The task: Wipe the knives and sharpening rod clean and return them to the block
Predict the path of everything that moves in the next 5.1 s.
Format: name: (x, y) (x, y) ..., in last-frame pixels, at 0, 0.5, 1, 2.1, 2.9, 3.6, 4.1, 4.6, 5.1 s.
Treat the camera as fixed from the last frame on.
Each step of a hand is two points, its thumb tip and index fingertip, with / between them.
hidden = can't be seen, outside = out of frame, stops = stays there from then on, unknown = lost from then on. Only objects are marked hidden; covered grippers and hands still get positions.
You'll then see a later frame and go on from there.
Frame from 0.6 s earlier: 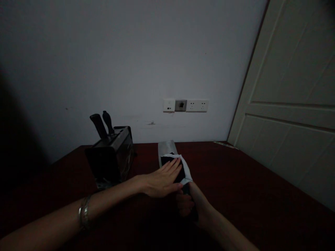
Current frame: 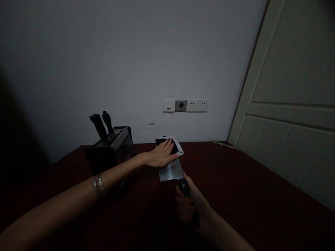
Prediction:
steel cleaver with black handle: (173, 171) (174, 149) (174, 169) (176, 169) (174, 170) (171, 147) (172, 152) (172, 151) (175, 162)
black and white cloth: (170, 147) (181, 166) (169, 146) (171, 144) (169, 144) (175, 165) (178, 175) (179, 173) (161, 152)
left hand: (178, 156)/(174, 144) (186, 181)/(186, 162) (177, 152)/(172, 141) (179, 153)/(174, 141) (178, 155)/(172, 141) (184, 187)/(180, 160) (177, 184)/(183, 172) (182, 185)/(183, 177) (158, 150)/(161, 148)
right hand: (183, 176)/(184, 194) (184, 175)/(187, 186) (184, 175)/(185, 194) (186, 174)/(187, 193) (185, 175)/(185, 196) (186, 175)/(185, 193) (187, 172)/(185, 193) (187, 173)/(188, 196) (184, 172)/(183, 192)

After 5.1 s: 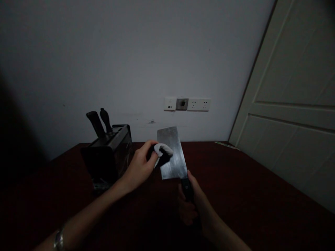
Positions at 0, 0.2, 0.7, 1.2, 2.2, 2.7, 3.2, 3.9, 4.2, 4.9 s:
steel cleaver with black handle: (176, 163) (174, 154) (174, 152) (171, 151) (169, 152) (167, 153) (172, 151) (172, 165) (172, 167) (170, 153)
black and white cloth: (161, 153) (172, 163) (183, 180) (177, 168) (185, 173) (182, 173) (181, 173) (158, 149) (165, 159) (176, 174)
left hand: (158, 151)/(162, 149) (169, 165)/(176, 159) (190, 208)/(191, 177) (177, 176)/(177, 162) (178, 186)/(185, 177) (176, 186)/(183, 177) (175, 184)/(181, 177) (156, 149)/(153, 139) (163, 163)/(163, 151) (171, 183)/(176, 169)
right hand: (185, 174)/(184, 197) (186, 174)/(183, 198) (189, 173)/(182, 191) (188, 173)/(184, 194) (179, 197)/(181, 199) (178, 201)/(181, 202) (180, 200)/(184, 198) (176, 203)/(182, 199) (175, 205)/(180, 200) (174, 195)/(180, 198)

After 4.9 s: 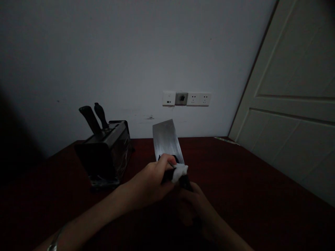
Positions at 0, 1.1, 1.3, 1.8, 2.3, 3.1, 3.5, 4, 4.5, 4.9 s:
steel cleaver with black handle: (169, 149) (183, 154) (184, 157) (186, 161) (187, 155) (185, 155) (191, 152) (193, 157) (195, 160) (193, 162)
black and white cloth: (175, 171) (138, 133) (142, 136) (165, 159) (184, 178) (184, 180) (176, 172) (156, 192) (161, 224) (153, 238)
left hand: (170, 180)/(176, 165) (137, 138)/(125, 121) (140, 141)/(130, 125) (161, 163)/(163, 150) (178, 193)/(186, 179) (181, 194)/(185, 182) (170, 179)/(174, 168) (157, 205)/(164, 200) (167, 236)/(172, 234) (189, 213)/(191, 210)
right hand: (174, 192)/(180, 194) (188, 180)/(188, 187) (182, 183)/(186, 188) (188, 198)/(185, 195) (186, 205)/(189, 214) (185, 211)/(187, 218) (189, 202)/(185, 196) (189, 192)/(181, 189) (184, 196)/(172, 189) (182, 200)/(164, 191)

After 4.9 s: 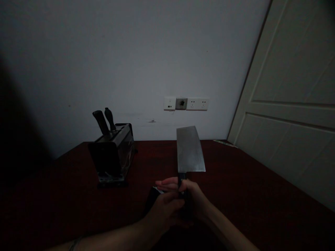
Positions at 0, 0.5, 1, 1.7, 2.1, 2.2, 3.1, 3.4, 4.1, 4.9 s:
steel cleaver with black handle: (189, 159) (185, 159) (173, 147) (125, 90) (96, 81) (96, 81) (100, 95) (100, 98) (104, 102) (106, 105)
left hand: (186, 201)/(188, 200) (188, 199)/(188, 193) (165, 182)/(166, 188) (82, 47)/(81, 63) (90, 29)/(76, 13) (90, 29)/(76, 13) (103, 51)/(100, 43) (105, 59)/(99, 53) (107, 70)/(96, 66) (110, 76)/(100, 72)

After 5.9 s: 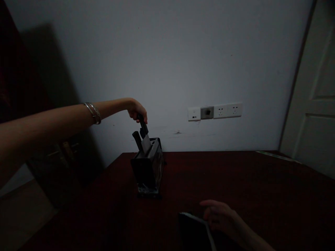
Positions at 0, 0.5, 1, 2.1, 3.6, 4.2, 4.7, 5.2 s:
steel cleaver with black handle: (146, 140) (146, 139) (147, 141) (138, 142) stops
left hand: (148, 124)/(140, 124) (150, 135)/(143, 134) (151, 141)/(145, 139) (153, 133)/(144, 136) (139, 136)/(147, 135) (139, 137)/(144, 138) (139, 136)/(145, 137) (138, 129)/(145, 131)

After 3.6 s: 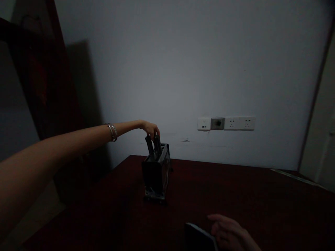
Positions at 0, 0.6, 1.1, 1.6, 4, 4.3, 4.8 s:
sharpening rod with black handle: (158, 140) (158, 140) (158, 140) (156, 135) (166, 104) (186, 103) (209, 128)
left hand: (151, 140)/(159, 140) (152, 141)/(155, 142) (151, 140)/(156, 141) (152, 134)/(157, 136) (159, 85)/(165, 86) (178, 88)/(184, 85) (187, 129)/(195, 121)

